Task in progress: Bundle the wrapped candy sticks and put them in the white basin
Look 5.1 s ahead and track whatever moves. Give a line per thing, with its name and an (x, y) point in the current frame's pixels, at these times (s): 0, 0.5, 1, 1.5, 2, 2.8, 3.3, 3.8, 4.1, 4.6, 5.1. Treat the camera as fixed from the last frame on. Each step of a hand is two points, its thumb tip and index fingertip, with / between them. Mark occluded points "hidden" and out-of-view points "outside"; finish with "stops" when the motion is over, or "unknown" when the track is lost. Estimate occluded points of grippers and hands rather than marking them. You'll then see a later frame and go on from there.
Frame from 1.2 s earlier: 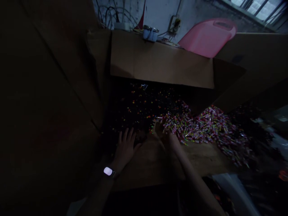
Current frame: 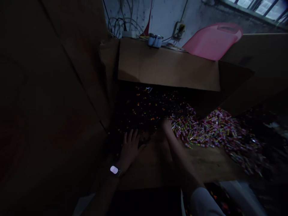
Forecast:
bunch of pink wrapped candy sticks: hidden (190, 134) (183, 145) (188, 151) (184, 159) (191, 164) (184, 165) (189, 163) (195, 170) (198, 160) (200, 169)
bunch of black wrapped sticks: hidden hidden (155, 149) (161, 160) (167, 158) (173, 158) (173, 158) (173, 158) (173, 158) (172, 156) (174, 159)
left hand: (145, 144)/(140, 134) (144, 144)/(141, 136) (157, 150)/(156, 141) (167, 161)/(169, 153) (162, 159)/(167, 155) (162, 131)/(157, 121) (153, 134)/(153, 127) (173, 151)/(170, 138) (166, 147)/(168, 140) (178, 161)/(178, 148) (177, 157)/(181, 154)
right hand: (158, 121)/(160, 119) (186, 127)/(185, 129) (176, 145)/(175, 142) (179, 154)/(178, 149) (176, 159)/(174, 154) (188, 166)/(185, 164) (182, 166)/(178, 159) (185, 163)/(185, 156) (187, 167)/(186, 163) (189, 159)/(188, 158) (194, 167)/(191, 163)

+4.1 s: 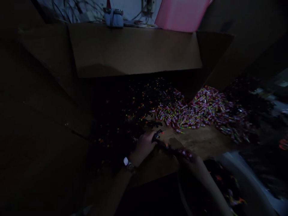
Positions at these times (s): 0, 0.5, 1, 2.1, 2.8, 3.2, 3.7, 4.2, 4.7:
bunch of pink wrapped candy sticks: (187, 155) (185, 149) (187, 157) (191, 154) (181, 150) (178, 154) (177, 160) (191, 156) (188, 153)
bunch of black wrapped sticks: (167, 149) (162, 148) (162, 152) (169, 154) (169, 154) (158, 145) (156, 145) (169, 150) (169, 150)
left hand: (156, 140)/(157, 132) (165, 154)/(165, 140) (163, 151)/(167, 146) (165, 153)/(170, 146) (163, 137)/(163, 133) (155, 132)/(151, 127) (150, 134)/(145, 127) (156, 123)/(155, 117) (155, 130)/(161, 124)
right hand: (179, 155)/(179, 150) (176, 149)/(175, 148) (181, 157)/(178, 153) (189, 154)/(187, 150) (172, 150)/(171, 147) (167, 150)/(167, 148) (165, 155)/(164, 154) (186, 154)/(186, 151) (181, 154)/(181, 150)

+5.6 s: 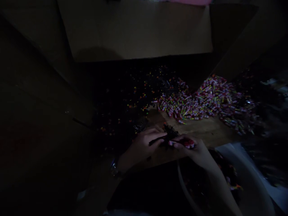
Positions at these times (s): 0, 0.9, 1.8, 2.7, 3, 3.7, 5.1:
bunch of pink wrapped candy sticks: (185, 143) (195, 142) (177, 144) (179, 153) (191, 140) (178, 137) (174, 138)
bunch of black wrapped sticks: (166, 137) (169, 140) (159, 142) (167, 143) (166, 144) (163, 140) (162, 143)
left hand: (164, 140)/(169, 135) (143, 152)/(157, 141) (159, 144)/(164, 139) (168, 158)/(172, 154) (149, 126)/(150, 124) (160, 140)/(162, 136) (148, 133)/(150, 128)
right hand: (175, 144)/(173, 143) (187, 139)/(188, 132) (167, 144)/(165, 143) (170, 151)/(168, 149) (186, 138)/(184, 128) (168, 140)/(168, 136) (171, 140)/(167, 138)

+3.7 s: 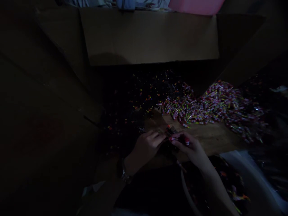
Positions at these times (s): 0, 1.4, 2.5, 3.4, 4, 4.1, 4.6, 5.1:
bunch of pink wrapped candy sticks: (182, 140) (178, 140) (176, 143) (185, 145) (185, 145) (185, 145) (181, 145) hidden
bunch of black wrapped sticks: (167, 142) (166, 144) (158, 135) (153, 140) (153, 142) (153, 142) (174, 141) (209, 161)
left hand: (164, 141)/(167, 138) (152, 134)/(154, 129) (155, 127)/(153, 127) (151, 133)/(147, 131) (151, 136)/(148, 135) (151, 136)/(148, 134) (178, 164)/(175, 145) (218, 197)/(219, 175)
right hand: (173, 141)/(173, 138) (176, 142)/(171, 139) (170, 143)/(169, 140) (165, 149)/(161, 138) (163, 150)/(157, 139) (164, 149)/(158, 141) (184, 155)/(181, 141) (205, 143)/(201, 136)

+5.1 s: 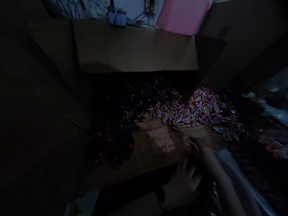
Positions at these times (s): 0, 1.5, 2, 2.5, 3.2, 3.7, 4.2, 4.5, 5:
bunch of pink wrapped candy sticks: hidden hidden (156, 115) (158, 124) (154, 128) (165, 118) (154, 123) (157, 129) (157, 152)
bunch of black wrapped sticks: hidden hidden hidden hidden hidden hidden (121, 140) (127, 142) (139, 139)
left hand: (204, 195)/(204, 174) (125, 148)/(124, 137) (125, 148)/(124, 137) (127, 148)/(125, 137) (127, 148)/(124, 137) (128, 142)/(124, 136) (125, 138)/(125, 135) (129, 137)/(127, 135) (139, 139)/(138, 133)
right hand: (192, 144)/(188, 138) (157, 119)/(153, 117) (156, 117)/(155, 112) (152, 125)/(154, 124) (151, 130)/(152, 124) (161, 117)/(162, 115) (152, 126)/(149, 122) (154, 129)/(153, 125) (148, 151)/(148, 147)

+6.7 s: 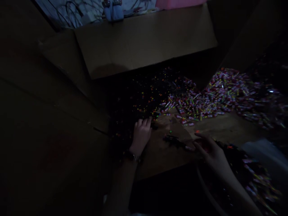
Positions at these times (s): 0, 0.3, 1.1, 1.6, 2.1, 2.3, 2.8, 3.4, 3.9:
bunch of pink wrapped candy sticks: (202, 145) (189, 142) (193, 145) (196, 152) (196, 153) (195, 152) (190, 145) (188, 146) (180, 145)
bunch of black wrapped sticks: (174, 141) (174, 141) (171, 142) (172, 149) (173, 149) (174, 148) (173, 143) (170, 142) (157, 140)
left hand: (150, 127)/(152, 119) (155, 126)/(158, 126) (172, 143)/(178, 136) (184, 159)/(184, 144) (185, 163)/(182, 144) (186, 165)/(181, 144) (176, 153)/(170, 136) (140, 132)/(139, 129) (157, 138)/(153, 134)
right hand: (195, 143)/(195, 135) (182, 144)/(180, 138) (185, 151)/(184, 142) (190, 157)/(184, 152) (190, 160)/(184, 156) (189, 158)/(182, 153) (186, 149)/(182, 141) (178, 148)/(177, 141) (171, 145)/(171, 144)

